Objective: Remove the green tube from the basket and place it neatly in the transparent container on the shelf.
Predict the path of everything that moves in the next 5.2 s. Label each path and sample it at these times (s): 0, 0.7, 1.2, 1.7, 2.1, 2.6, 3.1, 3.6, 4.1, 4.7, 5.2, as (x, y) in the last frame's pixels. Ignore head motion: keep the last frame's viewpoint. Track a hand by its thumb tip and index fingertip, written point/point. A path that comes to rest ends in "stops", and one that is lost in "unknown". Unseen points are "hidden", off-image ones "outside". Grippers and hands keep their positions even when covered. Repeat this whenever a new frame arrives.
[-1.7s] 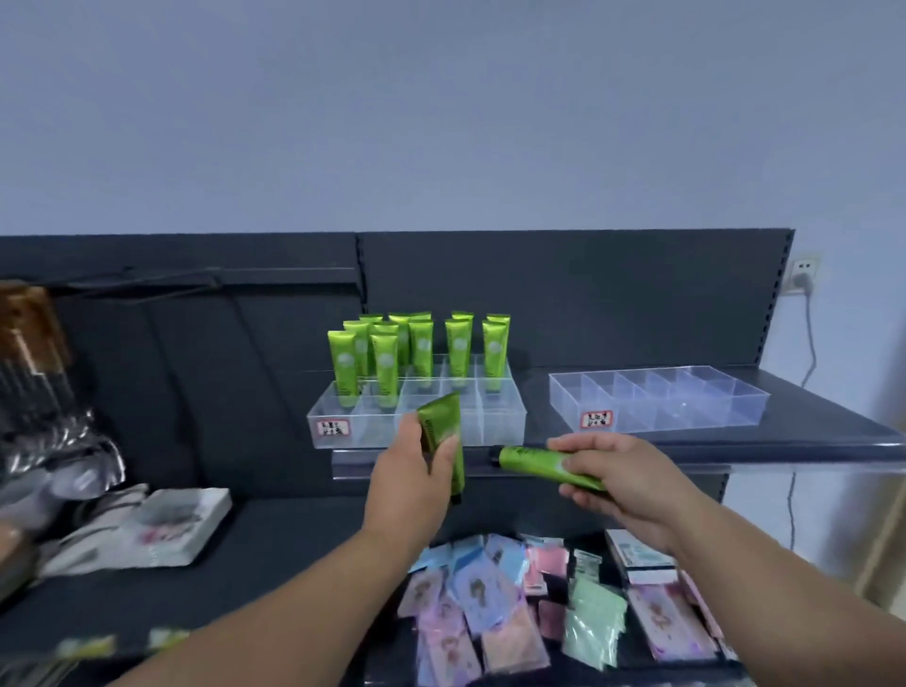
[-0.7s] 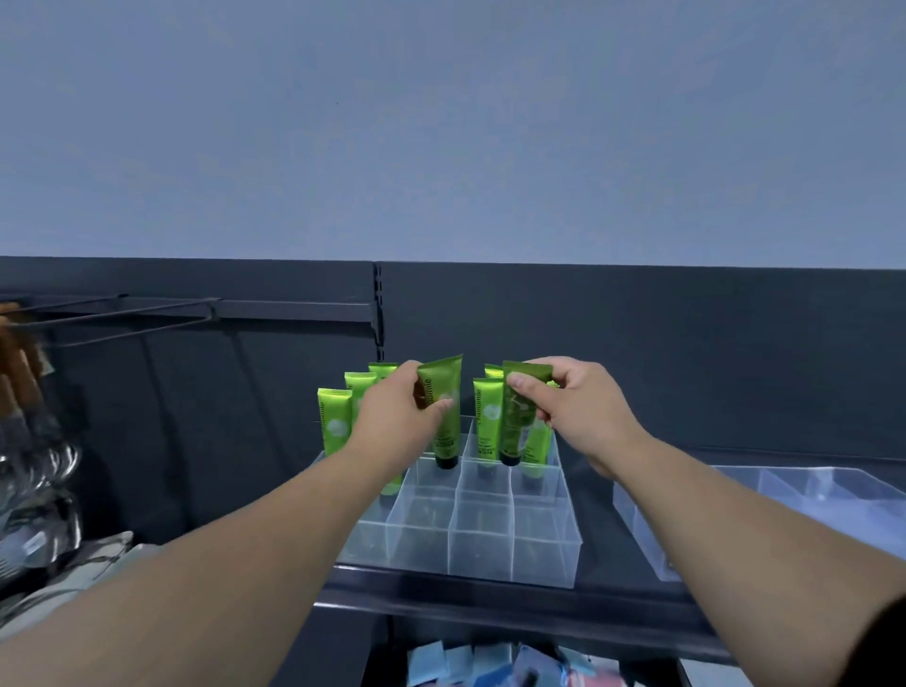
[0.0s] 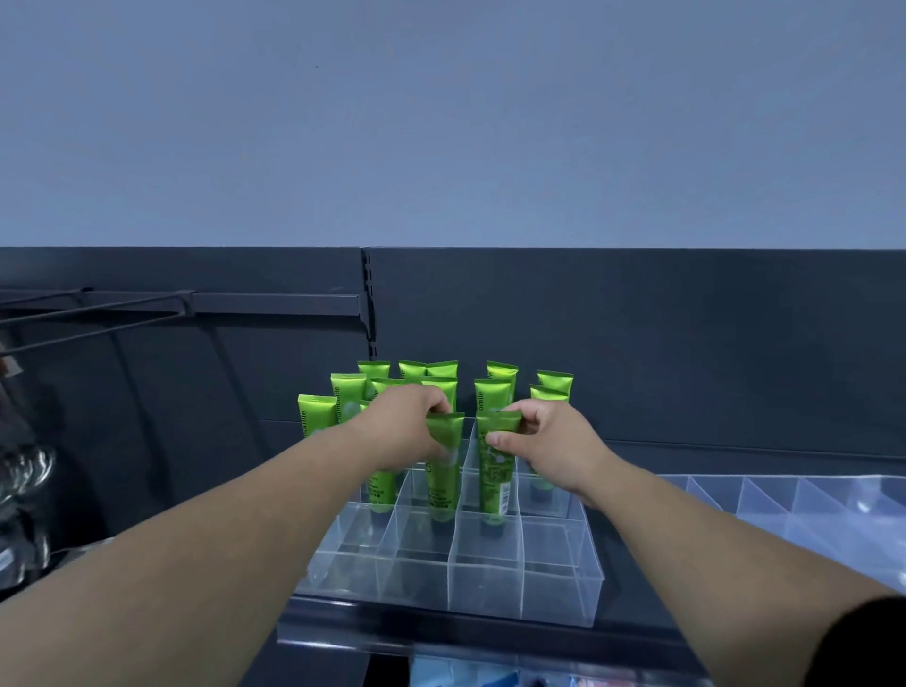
green tube with black cap: (443, 465) (442, 462) (440, 460) (437, 460) (442, 459) (424, 484) stops
left hand: (457, 457)/(450, 410) (441, 402)/(464, 389) (433, 393)/(455, 394) (429, 391)/(451, 389) (441, 400)/(456, 386) (487, 411)/(490, 361) outside/(838, 617) outside outside outside outside
right hand: (484, 436)/(489, 425) (481, 430)/(467, 406) (477, 434)/(490, 430) (479, 419)/(489, 418) (480, 436)/(493, 411) (532, 445)/(565, 408) outside unknown

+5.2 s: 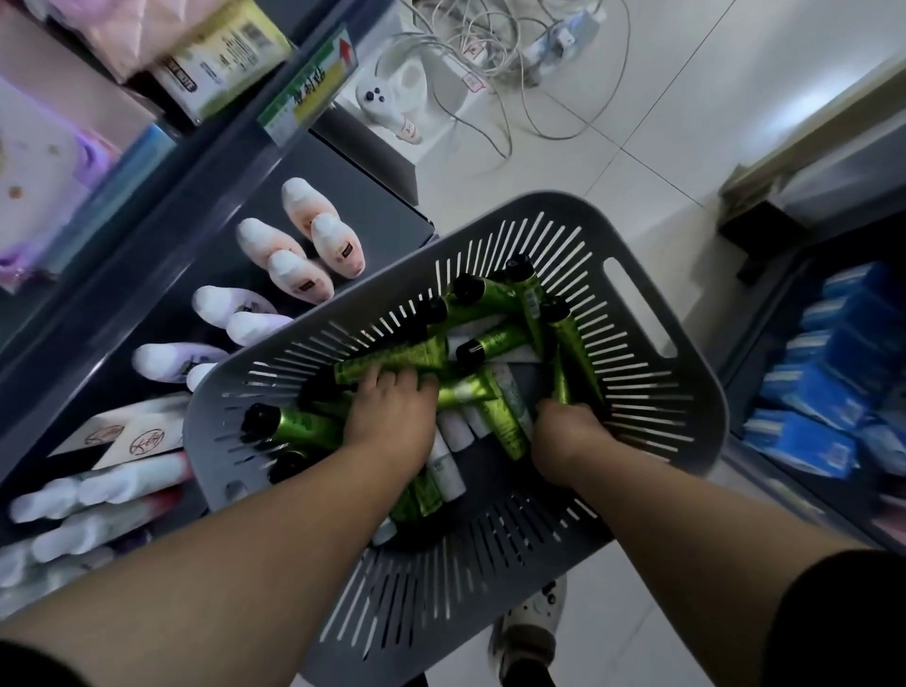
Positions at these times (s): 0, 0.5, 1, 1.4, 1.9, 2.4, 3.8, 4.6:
green tube with black cap: (459, 392) (470, 362) hidden hidden hidden hidden hidden hidden
green tube with black cap: (558, 382) (531, 409) hidden hidden hidden hidden hidden hidden
left hand: (415, 405)/(429, 365) (413, 385)/(434, 320) unknown
right hand: (540, 439)/(546, 412) (560, 422)/(543, 406) unknown

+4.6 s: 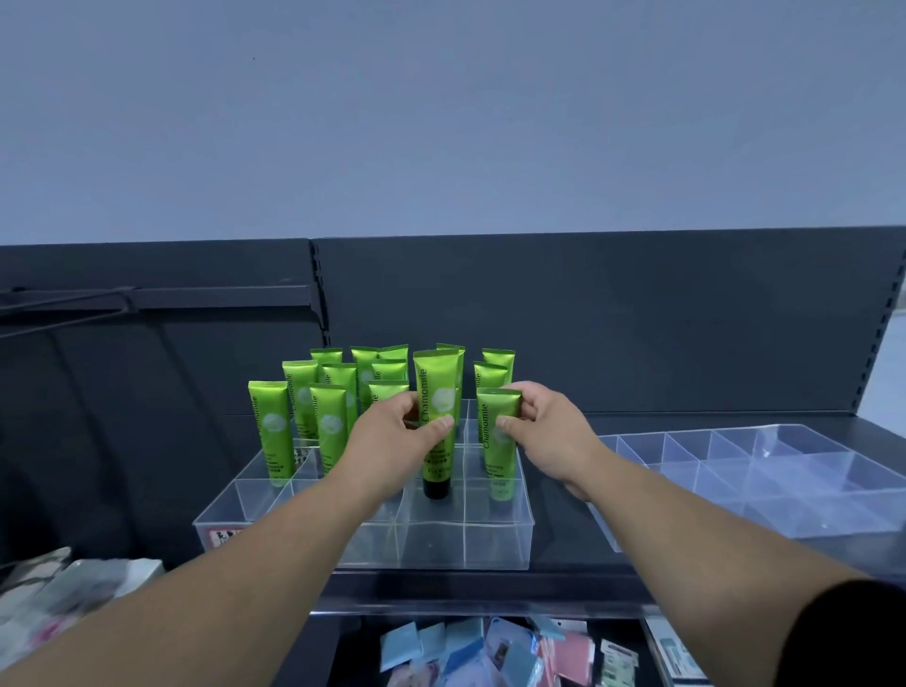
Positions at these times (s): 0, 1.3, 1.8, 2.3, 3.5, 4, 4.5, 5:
green tube with black cap: (437, 421) (437, 468) stops
left hand: (451, 414)/(434, 397) (450, 444)/(437, 396) (460, 439)/(421, 368) (584, 671)/(546, 549) outside outside outside outside
right hand: (496, 422)/(490, 395) (508, 430)/(500, 390) (532, 442)/(554, 397) outside/(716, 626) outside outside outside outside

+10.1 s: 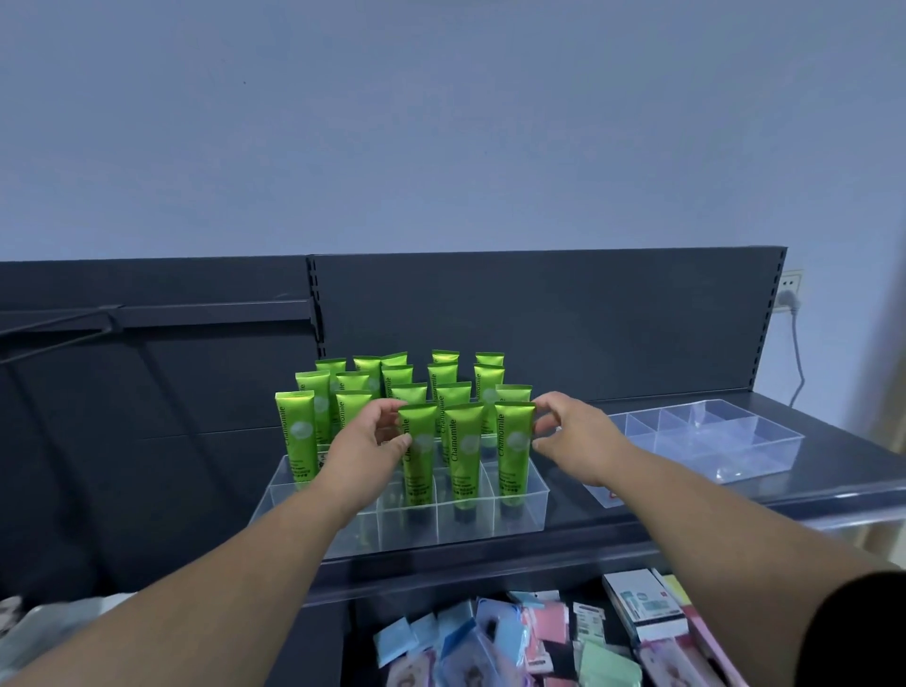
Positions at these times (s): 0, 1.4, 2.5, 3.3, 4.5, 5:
left hand: (408, 434)/(406, 401) outside outside outside outside outside
right hand: (534, 439)/(526, 414) outside outside outside outside outside/(888, 670)

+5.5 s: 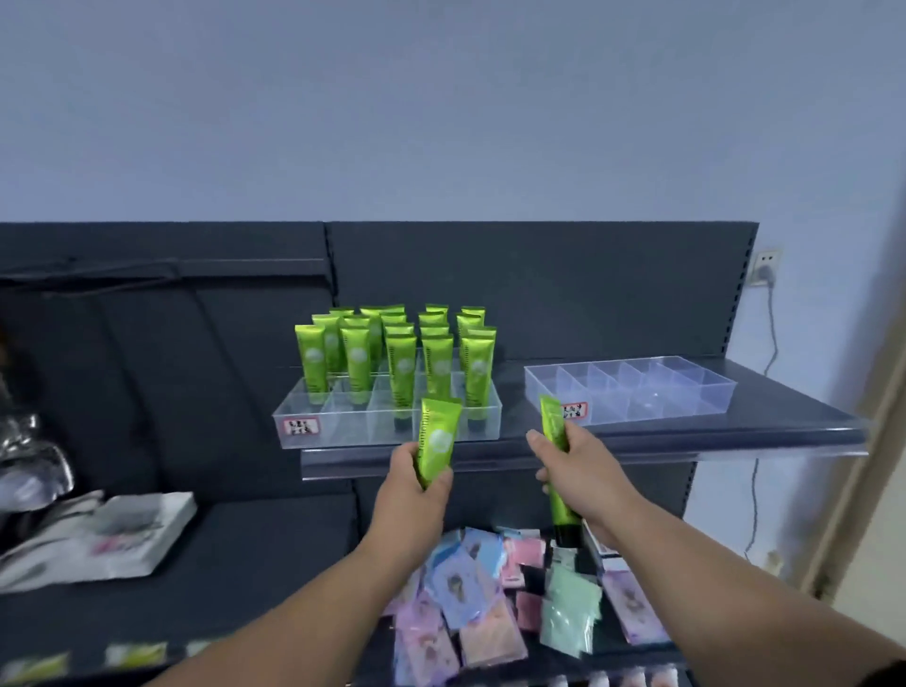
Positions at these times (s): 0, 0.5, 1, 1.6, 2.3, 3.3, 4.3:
green tube with black cap: (436, 441) (315, 362) (278, 332) (272, 366) (271, 369) (281, 364) hidden
green tube with black cap: (558, 465) (431, 384) (352, 336) (317, 369) (306, 369) (307, 349) hidden
left hand: (446, 463)/(436, 451) (324, 333)/(320, 337) (287, 316)/(285, 307) (296, 364)/(299, 350) (297, 364)/(301, 346) (388, 337)/(372, 293) (801, 596)/(768, 538)
right hand: (529, 430)/(533, 442) (420, 350)/(445, 380) (351, 317)/(358, 312) (330, 354)/(329, 337) (334, 354)/(331, 336) (420, 347)/(442, 311) (874, 659)/outside

